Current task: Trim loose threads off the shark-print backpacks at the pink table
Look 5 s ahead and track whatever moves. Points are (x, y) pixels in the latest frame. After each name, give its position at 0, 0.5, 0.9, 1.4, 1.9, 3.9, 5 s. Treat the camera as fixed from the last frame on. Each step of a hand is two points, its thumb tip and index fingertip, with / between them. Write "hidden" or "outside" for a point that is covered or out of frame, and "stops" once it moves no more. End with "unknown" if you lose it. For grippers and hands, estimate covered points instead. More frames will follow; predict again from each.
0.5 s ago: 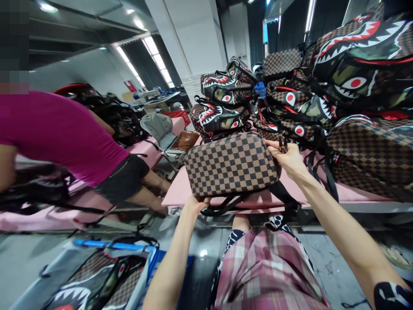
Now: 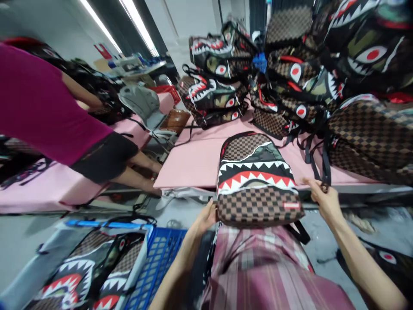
small black thread snips: (325, 187) (296, 210) (283, 178) (286, 185) (314, 192) (299, 158) (299, 158)
right hand: (303, 182)/(299, 178) (288, 209)/(286, 203) (282, 178)/(279, 171) (282, 184)/(283, 187) (297, 190)/(294, 188) (279, 178)/(275, 183) (289, 200)/(285, 203)

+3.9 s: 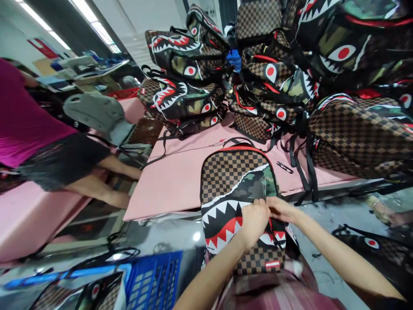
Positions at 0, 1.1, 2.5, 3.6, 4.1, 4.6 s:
shark-print checkered backpack with red lining: (240, 207) (241, 204) (244, 194) (244, 194) (242, 189) (248, 199)
small black thread snips: (285, 167) (285, 167) (280, 165) (268, 165) (277, 178) (286, 192)
left hand: (266, 206)/(262, 207) (275, 252)/(283, 246) (267, 184)/(269, 175) (265, 185)/(269, 174) (266, 185)/(268, 174) (240, 153)/(232, 151)
right hand: (267, 197)/(263, 201) (280, 217)/(276, 220) (280, 162)/(276, 161) (272, 166)/(270, 164) (268, 167)/(266, 168) (284, 192)/(284, 187)

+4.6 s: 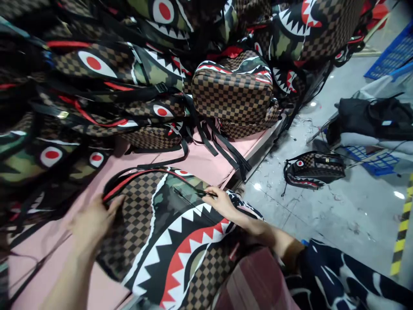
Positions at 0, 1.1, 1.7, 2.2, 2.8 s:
shark-print checkered backpack with red lining: (169, 237) (157, 255) (153, 259) (175, 240) (184, 233)
small black thread snips: (206, 194) (218, 208) (224, 210) (193, 205) (180, 201)
left hand: (127, 193)/(116, 196) outside outside (166, 251)/(173, 237) (157, 246)/(147, 233)
right hand: (204, 197)/(204, 189) (206, 223)/(213, 212) (210, 225)/(218, 212) (185, 209)/(184, 206) (178, 207)/(177, 206)

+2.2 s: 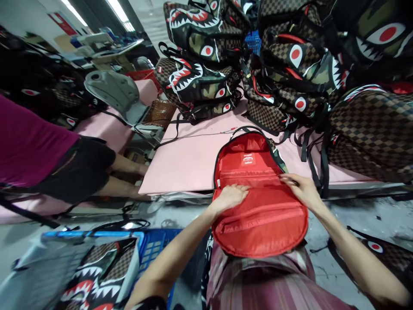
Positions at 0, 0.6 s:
small black thread snips: (290, 182) (268, 172)
left hand: (247, 192)/(248, 189) (240, 185)/(239, 172)
right hand: (286, 180)/(281, 177) (266, 174)/(262, 173)

